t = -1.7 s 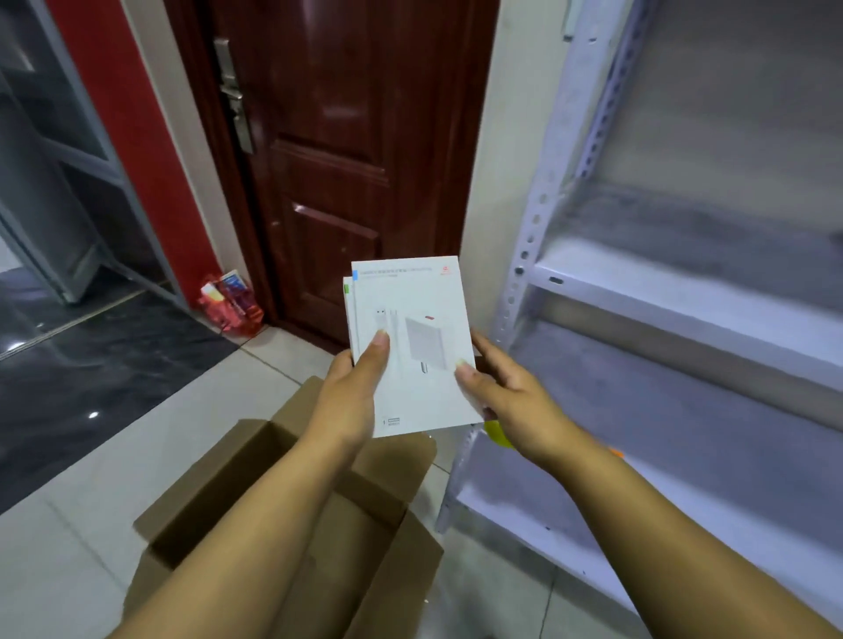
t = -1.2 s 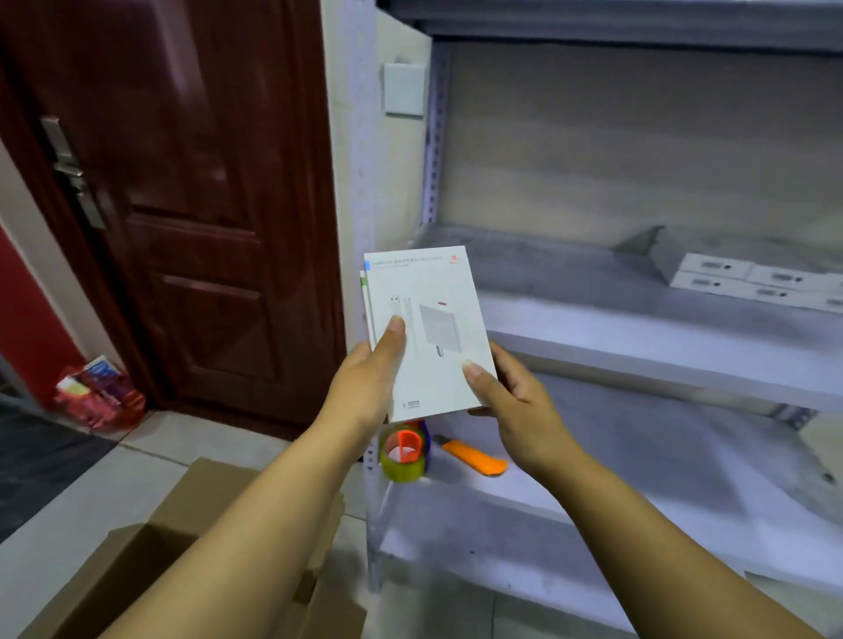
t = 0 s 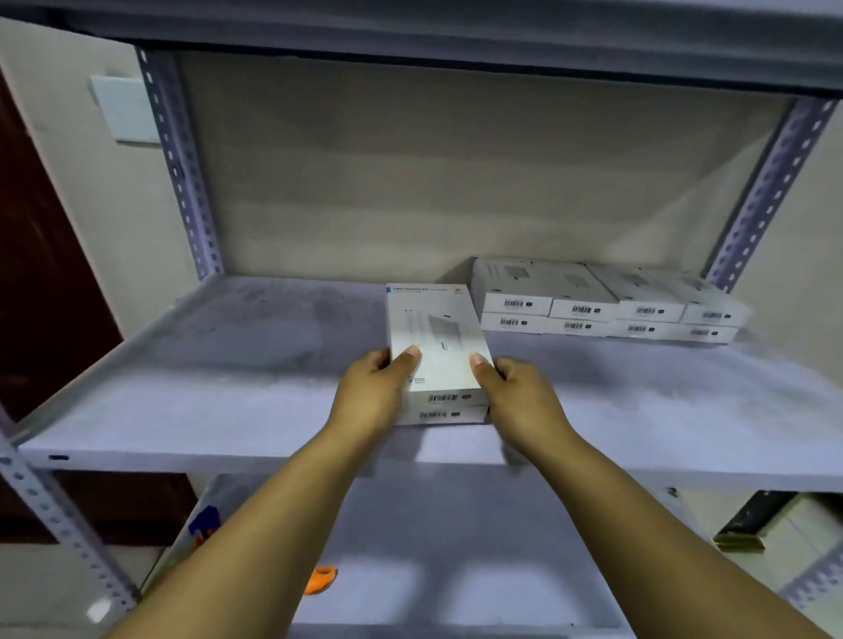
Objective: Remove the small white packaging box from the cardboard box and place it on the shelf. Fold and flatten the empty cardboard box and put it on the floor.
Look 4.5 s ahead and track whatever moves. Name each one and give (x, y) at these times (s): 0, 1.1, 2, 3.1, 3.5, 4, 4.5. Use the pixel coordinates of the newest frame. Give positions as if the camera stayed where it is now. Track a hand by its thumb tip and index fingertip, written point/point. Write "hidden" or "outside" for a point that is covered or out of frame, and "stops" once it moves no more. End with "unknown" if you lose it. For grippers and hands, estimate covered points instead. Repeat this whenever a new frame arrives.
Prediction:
stack of two small white packaging boxes: (437, 353) (455, 314) (453, 298) (440, 293) (440, 293) hidden hidden
left hand: (414, 347)/(420, 362) (438, 331)/(428, 284) (440, 304)/(428, 273) (227, 517)/(224, 531) outside outside outside
right hand: (474, 351)/(471, 389) (469, 328)/(474, 295) (474, 307)/(483, 279) (294, 490)/(302, 486) outside outside outside

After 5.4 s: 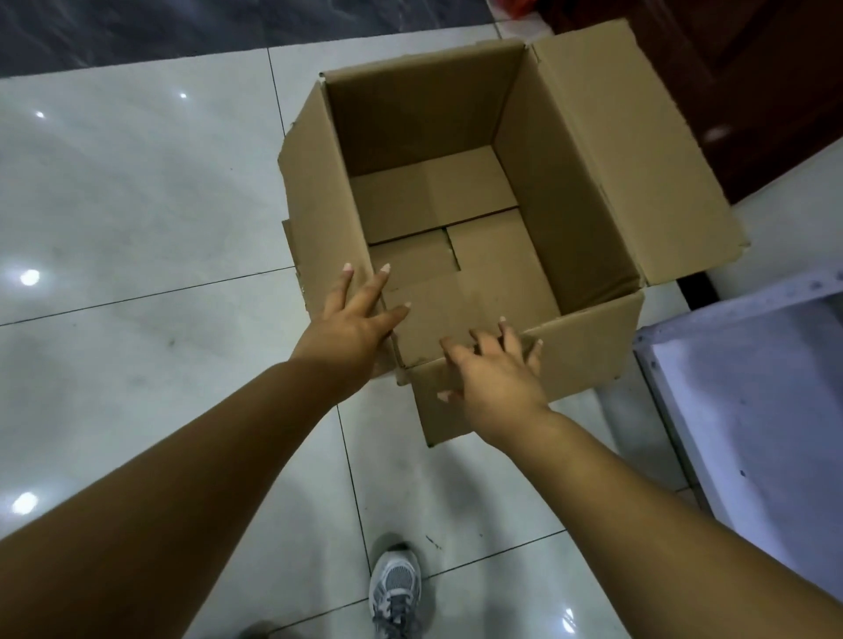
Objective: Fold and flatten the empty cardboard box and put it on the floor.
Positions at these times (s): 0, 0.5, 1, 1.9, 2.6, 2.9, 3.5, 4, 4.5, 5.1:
empty brown cardboard box with loose flaps: (468, 231) (460, 247) (513, 441) outside (501, 567) (512, 579) (561, 597) (576, 608) (551, 588) outside
left hand: (371, 343)/(406, 297) (384, 401)/(397, 375) (434, 625)/(454, 601) outside (502, 638)/(512, 603) (521, 627)/(544, 611) (562, 635)/(573, 599) (567, 624)/(559, 574) (515, 592)/(491, 566) (446, 629)/(417, 603)
right hand: (444, 384)/(442, 333) (451, 404)/(463, 385) outside/(528, 566) outside outside/(530, 603) (530, 637)/(546, 624) outside/(578, 629) outside/(590, 601) (537, 617)/(571, 566) outside/(496, 578)

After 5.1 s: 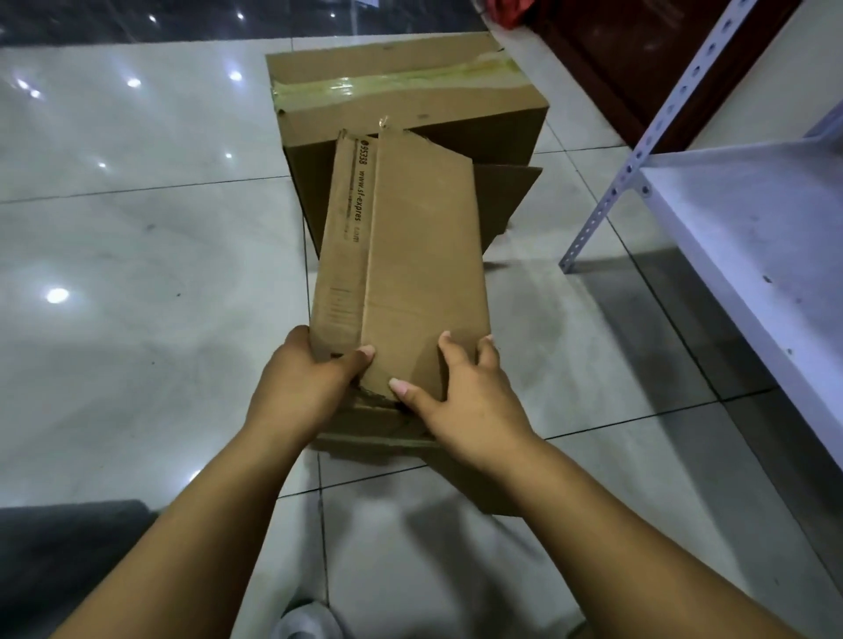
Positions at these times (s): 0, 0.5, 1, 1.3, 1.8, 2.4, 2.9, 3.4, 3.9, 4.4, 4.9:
empty brown cardboard box with loose flaps: (402, 290) (509, 294) (561, 306) (560, 310) (547, 328) (514, 392) (562, 400) (651, 417) stops
left hand: (374, 341)/(344, 335) (509, 363)/(498, 336) (530, 381)/(528, 343) (508, 391)/(485, 335) (488, 403)/(432, 342) (477, 450)/(432, 380) (510, 455)/(478, 397) (536, 417)/(506, 389) (784, 292)/(719, 277) outside outside
right hand: (398, 375)/(450, 323) (532, 340)/(576, 326) (619, 373)/(671, 355) (640, 376)/(673, 361) (618, 387)/(627, 377) (604, 449)/(602, 457) (620, 458)/(652, 437) (666, 439)/(670, 432) outside outside outside

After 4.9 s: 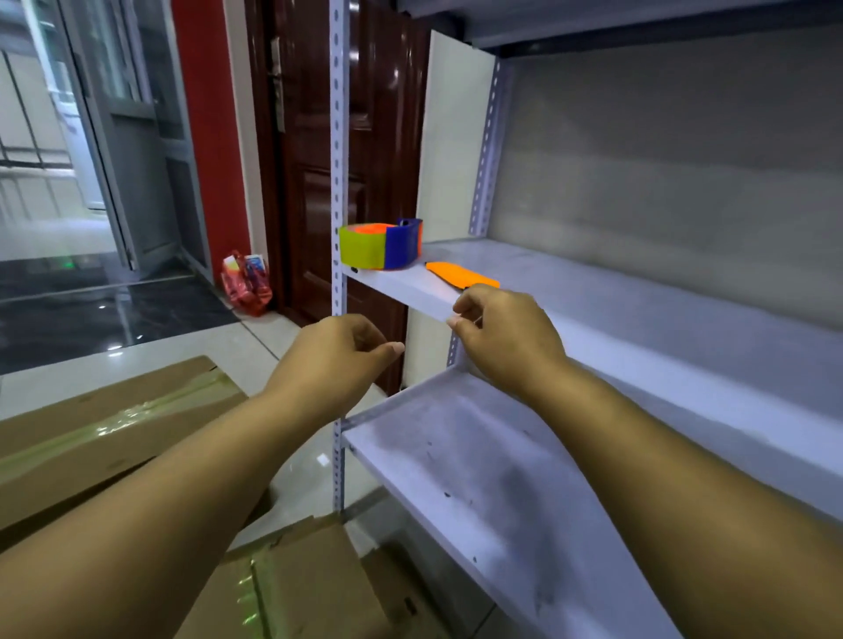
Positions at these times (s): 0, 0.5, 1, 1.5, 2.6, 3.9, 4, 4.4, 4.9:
orange utility knife: (461, 277) (461, 277) (466, 276) (418, 338) outside outside outside outside outside
left hand: (403, 338)/(390, 345) (407, 313)/(397, 317) (393, 339)/(385, 347) (372, 407)/(369, 417) outside outside outside outside outside
right hand: (450, 314)/(451, 306) (454, 282)/(470, 257) (464, 289)/(468, 270) (422, 387)/(426, 350) outside outside outside outside outside

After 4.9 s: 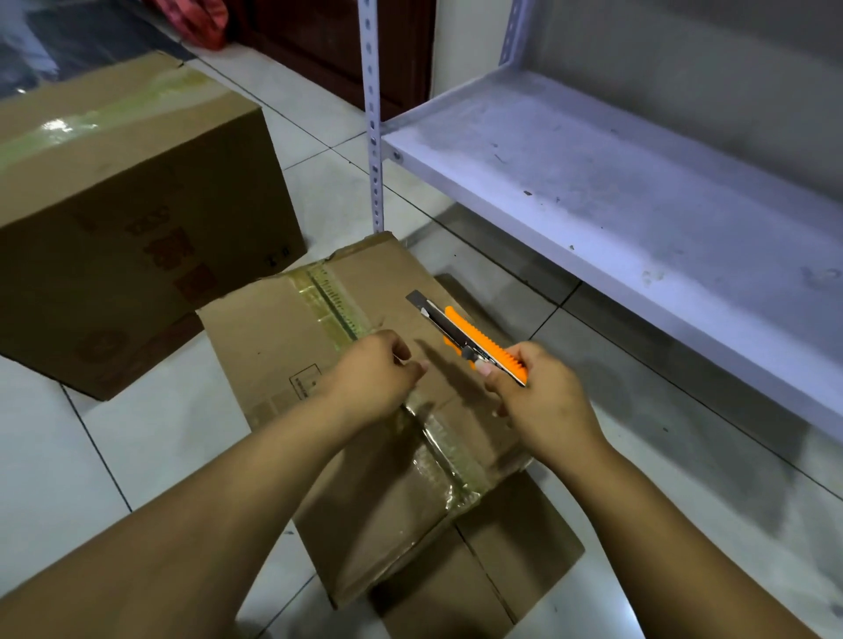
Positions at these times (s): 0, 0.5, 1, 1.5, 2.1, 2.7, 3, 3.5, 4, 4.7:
orange utility knife: (474, 341) (360, 288) (324, 268) (312, 269) (346, 314) (405, 386) (409, 388) (428, 372) (490, 432) (541, 474)
left hand: (420, 356)/(404, 356) (331, 344)/(314, 311) (332, 344)/(322, 302) (344, 359)/(320, 303) (344, 359)/(315, 305) (374, 402)/(341, 334) (392, 447)/(347, 349) (415, 411)/(371, 340) (422, 414)/(409, 355) (468, 461)/(438, 373)
right hand: (472, 357)/(484, 363) (363, 297)/(377, 305) (327, 273)/(328, 248) (322, 273)/(319, 259) (354, 317)/(348, 295) (413, 396)/(411, 357) (419, 395)/(416, 358) (444, 378)/(435, 343) (506, 443)/(494, 407) (555, 491)/(541, 455)

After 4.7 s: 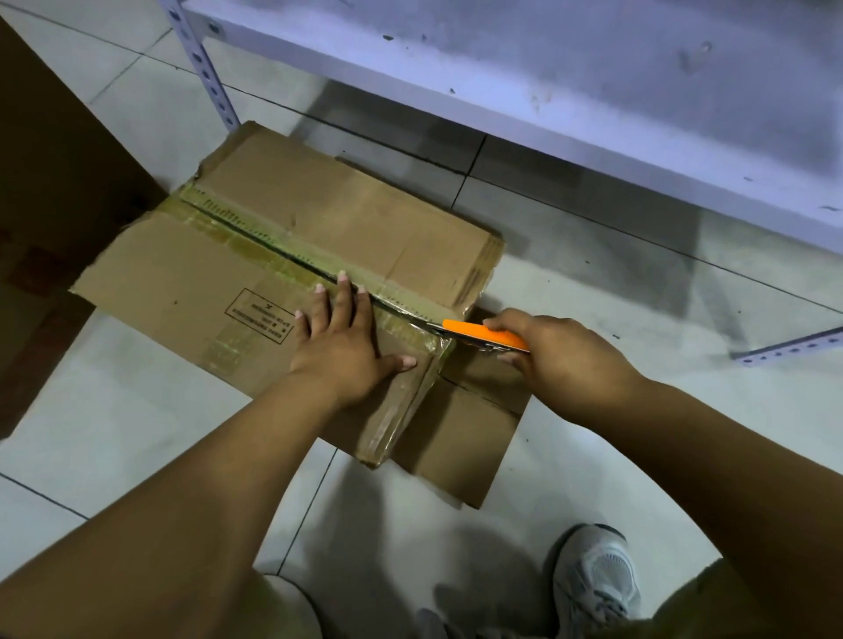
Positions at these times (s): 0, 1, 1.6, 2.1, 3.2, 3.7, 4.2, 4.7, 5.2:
orange utility knife: (482, 336) (516, 313) (506, 329) (499, 332) (502, 358) (514, 367) (530, 321) (514, 311) (520, 332)
left hand: (414, 350)/(360, 278) (441, 384)/(398, 298) (442, 377)/(401, 295) (447, 376)/(419, 307) (444, 376)/(425, 288) (445, 374)/(427, 287) (453, 370)/(422, 303) (439, 316)/(429, 277) (445, 301)/(430, 258)
right hand: (498, 346)/(478, 319) (516, 323)/(511, 298) (513, 327)/(512, 330) (499, 337)/(508, 344) (498, 345)/(507, 369) (506, 352)/(512, 376) (537, 314)/(538, 335) (508, 312)/(525, 324) (510, 341)/(532, 340)

